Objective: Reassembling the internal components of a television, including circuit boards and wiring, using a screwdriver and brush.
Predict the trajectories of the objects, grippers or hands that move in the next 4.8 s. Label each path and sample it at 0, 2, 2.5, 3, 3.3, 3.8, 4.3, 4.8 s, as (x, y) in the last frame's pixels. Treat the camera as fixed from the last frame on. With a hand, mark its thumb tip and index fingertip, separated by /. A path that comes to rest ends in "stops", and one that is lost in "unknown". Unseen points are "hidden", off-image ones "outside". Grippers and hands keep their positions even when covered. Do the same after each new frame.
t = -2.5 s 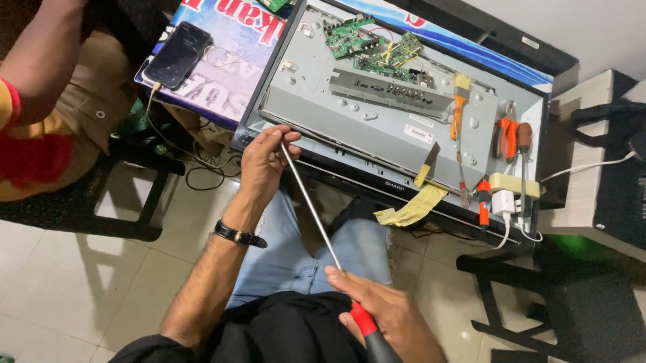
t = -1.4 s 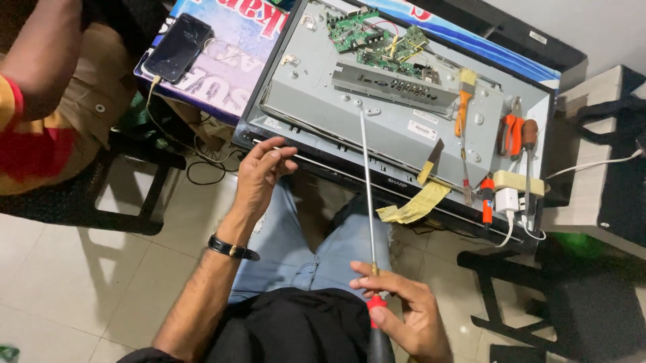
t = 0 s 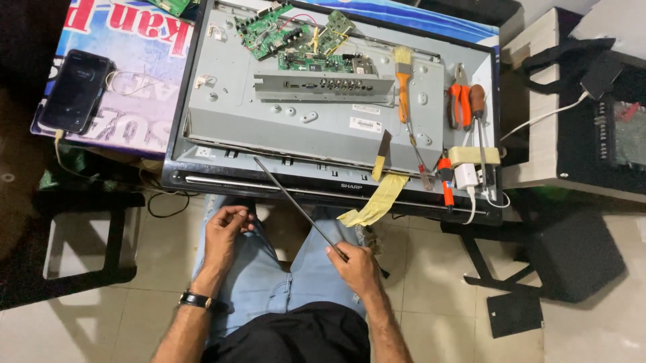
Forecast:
long screwdriver with red and black handle: (318, 228) (310, 260) (301, 265) (307, 260) (302, 256) (301, 257) (311, 249) (306, 245)
green circuit board assembly with metal port bracket: (323, 78) (323, 78) (323, 78) (323, 78) (323, 78) (323, 78) (323, 78) (346, 77)
left hand: (243, 213)/(243, 209) (244, 217)/(243, 218) (244, 217)/(242, 220) (247, 215)/(250, 216) (246, 213)/(249, 213) (243, 218)/(248, 215) (169, 172)/(184, 182) (303, 93)/(288, 75)

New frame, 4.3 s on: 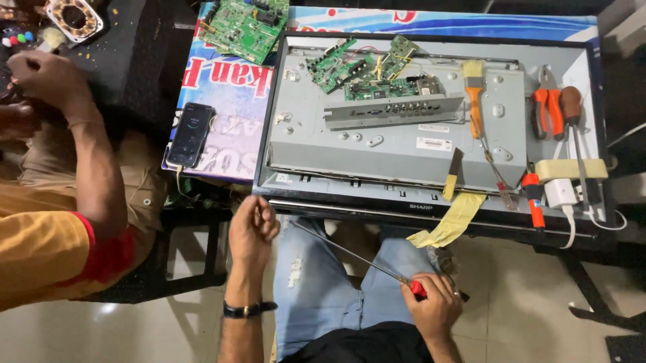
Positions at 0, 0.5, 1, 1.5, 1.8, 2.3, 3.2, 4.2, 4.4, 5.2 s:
green circuit board assembly with metal port bracket: (393, 102) (405, 99) (403, 97) (403, 95) (395, 102) (380, 122) (373, 106) (361, 107) stops
left hand: (252, 197)/(263, 205) (365, 117)/(350, 103) (363, 112)/(357, 100) (361, 105)/(347, 112) (356, 112)/(340, 124) (344, 140)/(332, 142) (332, 124)/(327, 119) (294, 120)/(302, 108) (273, 169)/(279, 148) (256, 220)/(263, 214)

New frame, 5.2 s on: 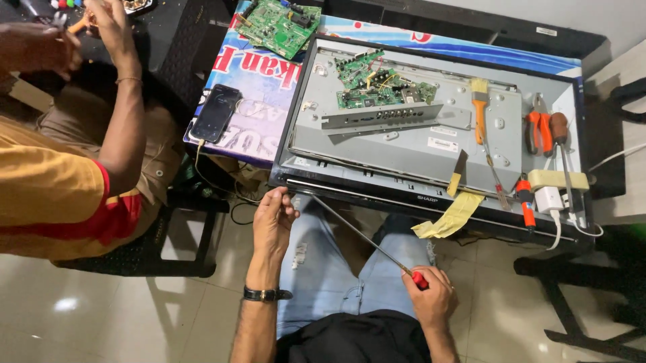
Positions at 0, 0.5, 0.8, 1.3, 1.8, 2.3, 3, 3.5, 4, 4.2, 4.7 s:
long screwdriver with red and black handle: (384, 253) (377, 257) (359, 265) (357, 256) (358, 254) (359, 254) (358, 256) (353, 260) (356, 257) (358, 257) (357, 251)
left hand: (276, 193)/(282, 189) (268, 190)/(275, 185) (264, 188)/(278, 193) (267, 192)/(283, 200) (271, 192)/(283, 202) (277, 193)/(282, 206) (281, 194)/(283, 207) (272, 192)/(279, 203) (284, 190)/(291, 200) (292, 191)/(299, 198) (317, 205)/(320, 207)
right hand: (406, 275)/(412, 276) (398, 282)/(402, 282) (389, 289)/(394, 288) (391, 285)/(398, 283) (393, 282)/(400, 281) (393, 282)/(401, 280) (393, 282)/(398, 282) (383, 288)/(386, 283) (386, 286)/(387, 281) stops

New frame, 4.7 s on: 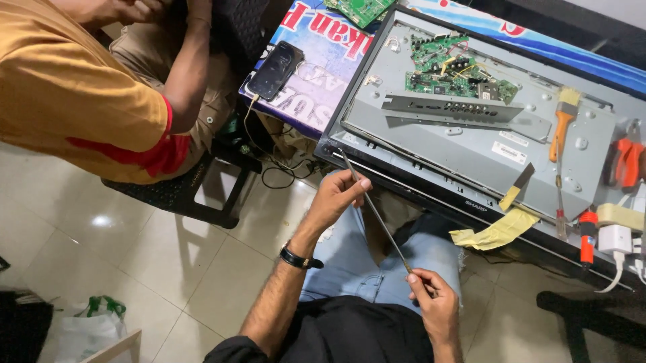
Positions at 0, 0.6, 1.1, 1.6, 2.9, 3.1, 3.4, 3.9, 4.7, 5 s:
long screwdriver with red and black handle: (392, 241) (391, 240) (389, 241) (398, 234) (412, 226) (412, 226) (413, 226) (436, 222) (470, 225) (469, 223)
left hand: (366, 185)/(367, 188) (371, 196)/(370, 198) (366, 197)/(366, 197) (365, 198)/(368, 203) (384, 234)/(372, 232) (384, 234)/(373, 231) (385, 234)/(372, 231) (385, 232)/(380, 229) stops
right hand: (411, 279)/(411, 274) (411, 277)/(409, 271) (408, 277)/(408, 270) (419, 274)/(418, 268) (427, 267)/(424, 263) (427, 267)/(425, 262) (426, 267)/(424, 263) (441, 278)/(441, 269) (462, 282)/(468, 269) (462, 282)/(468, 268)

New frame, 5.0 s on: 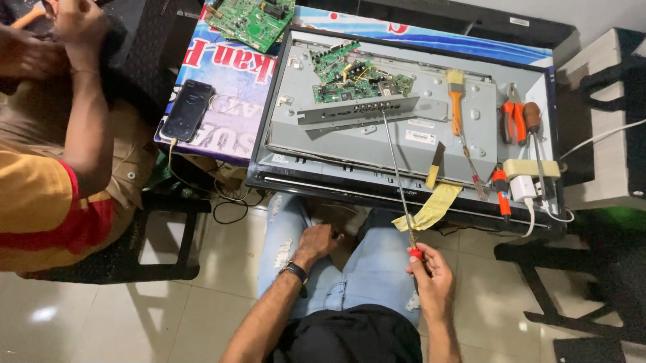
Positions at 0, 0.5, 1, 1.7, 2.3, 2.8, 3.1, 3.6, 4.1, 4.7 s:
long screwdriver with red and black handle: (405, 207) (389, 210) (392, 208) (385, 209) (384, 208) (387, 206) (388, 207) (390, 214) (377, 229) (369, 241)
left hand: (340, 238)/(332, 235) (340, 237)/(330, 238) (340, 238)/(332, 235) (340, 237)/(332, 237) (341, 238)/(332, 238) (341, 237)/(333, 236) (341, 237)/(333, 237) (345, 238)/(342, 239) (327, 150)/(344, 154) (307, 142)/(320, 142)
right hand: (413, 261)/(416, 247) (399, 261)/(401, 246) (402, 259)/(404, 244) (393, 259)/(394, 245) (392, 258)/(393, 245) (392, 258)/(394, 244) (392, 260)/(395, 245) (397, 267)/(399, 255) (395, 286)/(396, 271) (396, 294)/(396, 278)

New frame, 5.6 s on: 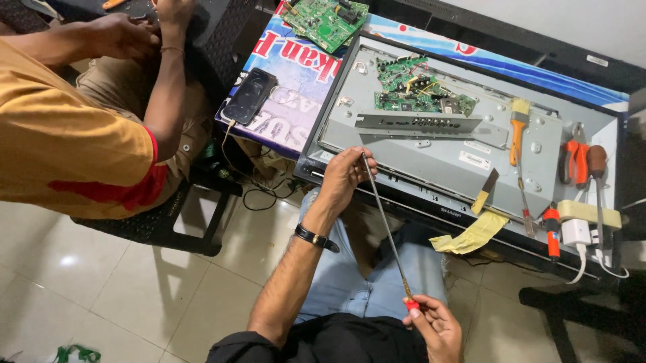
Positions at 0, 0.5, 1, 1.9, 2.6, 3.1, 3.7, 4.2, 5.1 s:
long screwdriver with red and black handle: (398, 257) (397, 258) (392, 263) (433, 245) (435, 242) (433, 237) stops
left hand: (358, 149)/(368, 154) (359, 152)/(367, 158) (361, 153)/(371, 160) (375, 171)/(383, 173) (378, 166)/(386, 169) (388, 170)/(390, 170) stops
right hand: (415, 314)/(415, 299) (415, 314)/(415, 299) (412, 316)/(404, 299) (436, 303)/(433, 284) (435, 300)/(435, 281) (432, 297)/(431, 277) stops

